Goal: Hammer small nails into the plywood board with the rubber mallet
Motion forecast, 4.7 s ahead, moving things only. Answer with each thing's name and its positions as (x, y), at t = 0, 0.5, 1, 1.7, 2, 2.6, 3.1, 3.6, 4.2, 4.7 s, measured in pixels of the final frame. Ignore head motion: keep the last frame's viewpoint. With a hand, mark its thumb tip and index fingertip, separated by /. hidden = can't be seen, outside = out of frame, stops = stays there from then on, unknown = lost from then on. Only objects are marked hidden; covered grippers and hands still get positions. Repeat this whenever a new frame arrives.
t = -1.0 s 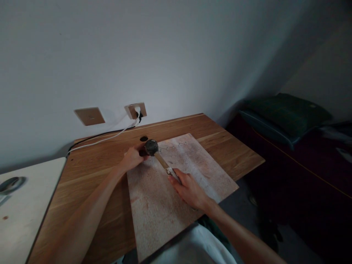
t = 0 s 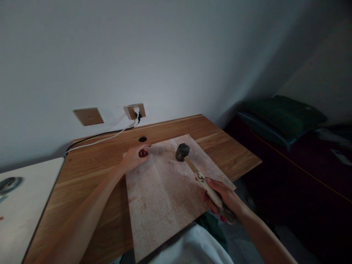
rubber mallet with pale handle: (197, 175) (196, 176) (189, 179) (198, 175) (201, 175) (202, 170) (199, 171) (151, 172) (145, 175) (207, 180)
left hand: (149, 156)/(151, 149) (148, 156)/(151, 149) (148, 156)/(151, 149) (165, 169)/(172, 169) (159, 163)/(164, 160) (141, 157)/(141, 158) (142, 158)/(142, 156) (141, 159)/(141, 151) stops
right hand: (204, 178)/(202, 193) (202, 179)/(201, 190) (194, 186)/(193, 194) (200, 180)/(197, 188) (200, 180)/(199, 191) (201, 180)/(200, 194) (195, 182)/(198, 191) (162, 178)/(168, 185) (160, 179)/(166, 186) (205, 182)/(199, 183)

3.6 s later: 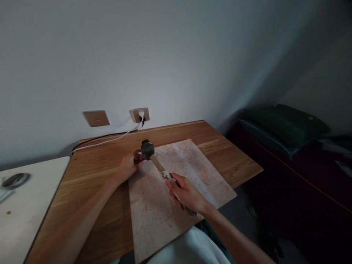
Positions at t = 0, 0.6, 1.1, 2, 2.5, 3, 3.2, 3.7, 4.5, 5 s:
rubber mallet with pale handle: (163, 172) (162, 172) (208, 183) (189, 185) (184, 185) stops
plywood board: (175, 191) (175, 191) (175, 191) (175, 191) (177, 189) (205, 165) (213, 157) (216, 155) (185, 180) (177, 183)
left hand: (144, 161)/(144, 153) (144, 161)/(145, 153) (144, 161)/(146, 154) (144, 161)/(145, 155) (135, 149)/(132, 147) (168, 139)/(167, 138) (179, 144)/(178, 141) (181, 137)/(179, 134) (149, 154)/(149, 150) (148, 160)/(149, 156)
right hand: (164, 180)/(169, 188) (162, 181)/(167, 189) (206, 187)/(200, 188) (198, 187)/(184, 181) (207, 189)/(202, 178) (238, 163)/(240, 156) (252, 157)/(257, 153) (256, 160)/(254, 158) (225, 167)/(223, 159) (216, 159)/(212, 155)

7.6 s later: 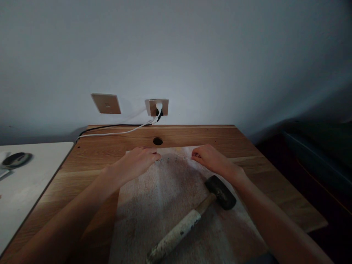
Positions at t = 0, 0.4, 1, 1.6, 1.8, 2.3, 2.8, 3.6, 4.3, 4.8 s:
left hand: (152, 159)/(156, 163) (153, 159)/(154, 161) (154, 160)/(157, 164) (157, 160)/(160, 162) (158, 160)/(161, 162) (161, 160)/(160, 162) (159, 159)/(160, 161) (162, 158)/(163, 162) (157, 155)/(159, 158) (156, 156)/(158, 159)
right hand: (192, 157)/(194, 162) (191, 155)/(188, 158) (185, 157)/(186, 162) (185, 157)/(185, 163) (185, 156)/(182, 161) (178, 158)/(177, 162) (180, 158)/(177, 163) (175, 155)/(172, 161) (171, 157)/(170, 164) (173, 158)/(170, 164)

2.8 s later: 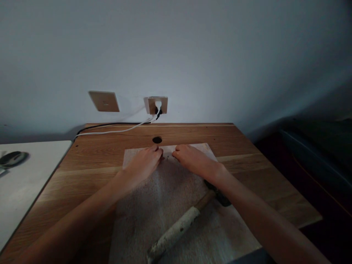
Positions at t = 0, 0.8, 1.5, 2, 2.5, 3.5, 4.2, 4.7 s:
left hand: (158, 157)/(159, 159) (161, 156)/(162, 160) (156, 153)/(158, 156) (155, 154)/(157, 157) (158, 163)/(163, 165) (168, 182)/(174, 186) (167, 183)/(175, 188) (167, 182)/(169, 186)
right hand: (179, 156)/(177, 161) (174, 153)/(172, 159) (171, 155)/(169, 162) (172, 156)/(170, 162) (174, 163)/(167, 169) (184, 180)/(178, 183) (185, 181)/(175, 181) (184, 181)/(171, 177)

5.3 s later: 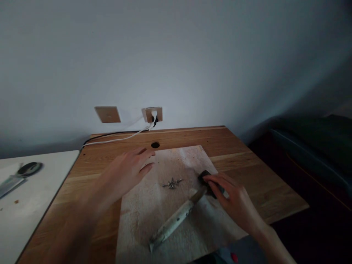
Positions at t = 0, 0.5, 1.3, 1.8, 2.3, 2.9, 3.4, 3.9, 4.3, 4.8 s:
rubber mallet with pale handle: (188, 206) (188, 206) (188, 206) (188, 206) (188, 206) (188, 206) (194, 209) (209, 198) (219, 190) (231, 190)
plywood board: (175, 199) (177, 200) (114, 209) (104, 214) (140, 205) (177, 203) stops
left hand: (152, 164)/(155, 161) outside/(151, 234) outside/(71, 246) unknown
right hand: (208, 185)/(200, 182) (230, 206)/(227, 193) (178, 212)/(174, 194) (175, 213)/(171, 198) (200, 203)/(198, 193) (239, 204)/(237, 193) (180, 232)/(178, 215) unknown

